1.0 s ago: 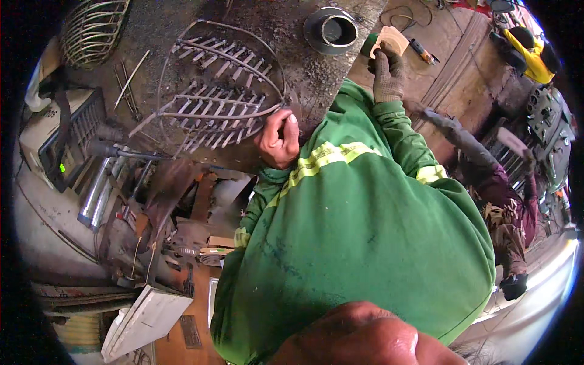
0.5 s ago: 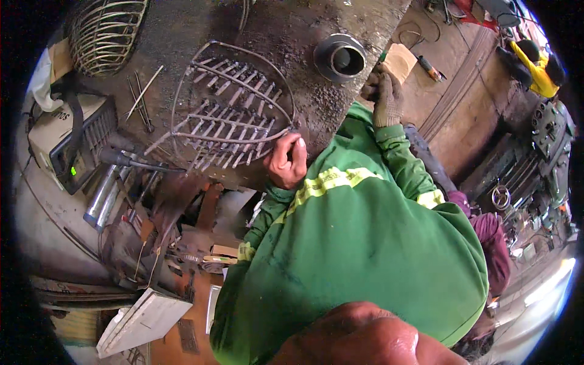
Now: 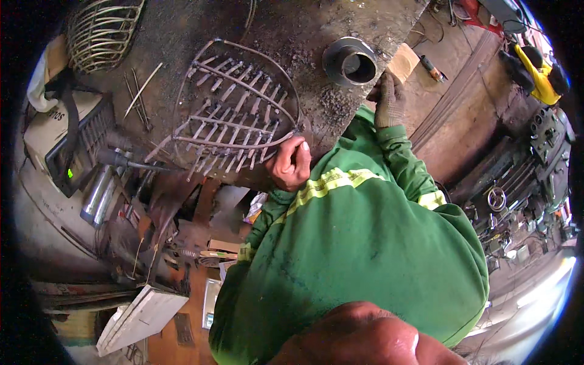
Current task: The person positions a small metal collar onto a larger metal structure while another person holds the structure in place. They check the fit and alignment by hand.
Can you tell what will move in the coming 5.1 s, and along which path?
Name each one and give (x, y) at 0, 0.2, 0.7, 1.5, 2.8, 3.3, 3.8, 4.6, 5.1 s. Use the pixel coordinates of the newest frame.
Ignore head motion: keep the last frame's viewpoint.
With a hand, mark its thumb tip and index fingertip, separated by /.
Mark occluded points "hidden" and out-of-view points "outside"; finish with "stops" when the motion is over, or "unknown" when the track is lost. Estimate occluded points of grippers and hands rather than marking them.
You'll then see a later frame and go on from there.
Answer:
left hand: (303, 144)/(299, 137) (300, 146)/(297, 139) (298, 150)/(295, 143) (293, 148)/(290, 140) (342, 85)/(326, 52) (341, 83)/(327, 53) (339, 83)/(328, 54) (342, 85)/(327, 53) (320, 92)/(299, 55)
right hand: (388, 75)/(380, 67) (385, 76)/(376, 70) (382, 82)/(376, 74) (381, 82)/(376, 74) (363, 67)/(366, 55) (362, 67)/(365, 56) (362, 68)/(366, 56) (363, 69)/(366, 56) (379, 69)/(375, 59)

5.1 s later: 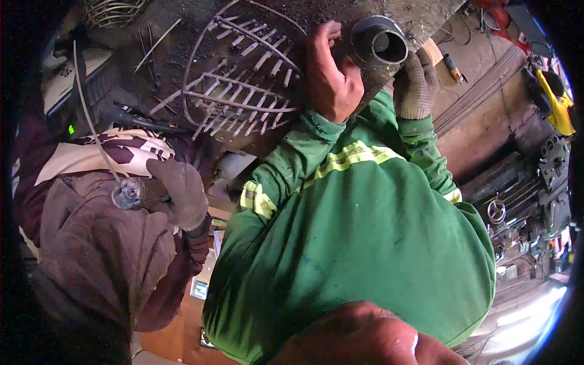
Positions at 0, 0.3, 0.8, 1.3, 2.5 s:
flanged metal pipe collar: (380, 43) (393, 37) stops
left hand: (349, 63)/(333, 22) (351, 64)/(332, 26) (352, 107)/(355, 95) (344, 97)/(348, 85) (372, 132)/(376, 120)
right hand: (411, 54)/(407, 43) (415, 56)/(409, 46) (390, 61)/(384, 59) (386, 55)/(380, 43) (413, 99)/(409, 98)

